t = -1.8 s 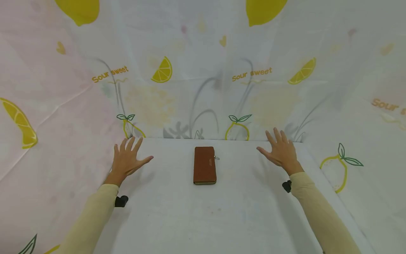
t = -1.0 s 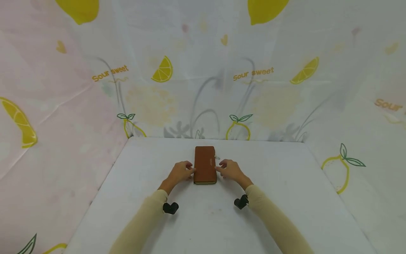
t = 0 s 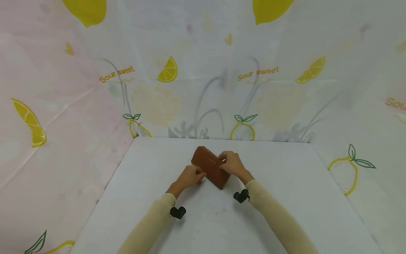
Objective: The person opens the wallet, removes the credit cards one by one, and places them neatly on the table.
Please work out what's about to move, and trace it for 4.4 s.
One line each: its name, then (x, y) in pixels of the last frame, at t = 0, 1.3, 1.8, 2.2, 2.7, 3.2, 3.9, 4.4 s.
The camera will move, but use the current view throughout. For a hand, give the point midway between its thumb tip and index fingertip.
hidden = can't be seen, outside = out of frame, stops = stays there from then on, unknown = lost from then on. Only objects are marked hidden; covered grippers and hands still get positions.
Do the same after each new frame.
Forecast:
left hand: (201, 175) (191, 167) stops
right hand: (216, 164) (200, 162) (196, 160) (200, 162) (203, 163) (202, 164) (202, 169) (202, 168)

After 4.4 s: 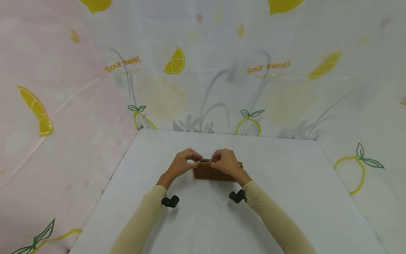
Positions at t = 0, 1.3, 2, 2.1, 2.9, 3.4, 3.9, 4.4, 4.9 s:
right hand: (209, 163) (217, 164) (234, 165) (236, 165) (244, 176) (242, 182) (239, 170) (212, 156) (207, 158)

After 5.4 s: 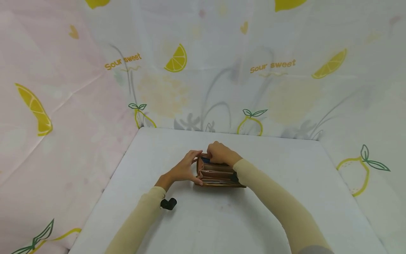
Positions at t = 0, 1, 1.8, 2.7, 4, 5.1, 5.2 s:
plain black card: hidden hidden hidden (215, 151) (256, 159) (255, 161) (255, 162)
right hand: (208, 161) (207, 158) (207, 160) (215, 149) (259, 160) (256, 164) (256, 164)

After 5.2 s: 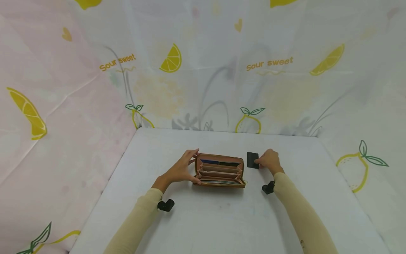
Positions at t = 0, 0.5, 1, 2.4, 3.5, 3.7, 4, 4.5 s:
right hand: (255, 163) (253, 160) (251, 159) (224, 162) stops

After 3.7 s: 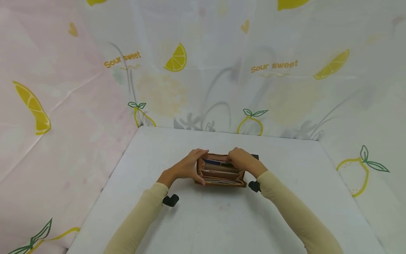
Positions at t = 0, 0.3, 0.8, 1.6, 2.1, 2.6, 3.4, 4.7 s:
black card with small lettering: hidden hidden hidden (229, 161) (232, 155) (244, 147) (267, 160) (265, 165)
right hand: (225, 163) (227, 164) (226, 161) (226, 159) (230, 152) (245, 144) (270, 159) (266, 164)

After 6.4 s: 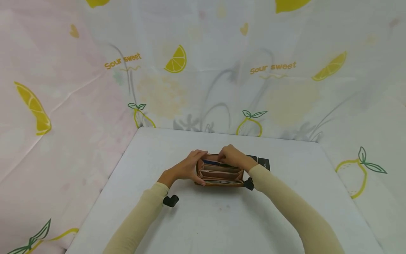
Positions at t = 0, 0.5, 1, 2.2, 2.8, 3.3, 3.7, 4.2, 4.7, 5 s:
black VIP card: hidden hidden (218, 158) (245, 146) (275, 162) (276, 167) stops
right hand: (215, 161) (215, 163) (219, 161) (246, 146) (278, 163) (280, 169) (278, 170) (276, 171) (250, 154) (230, 157)

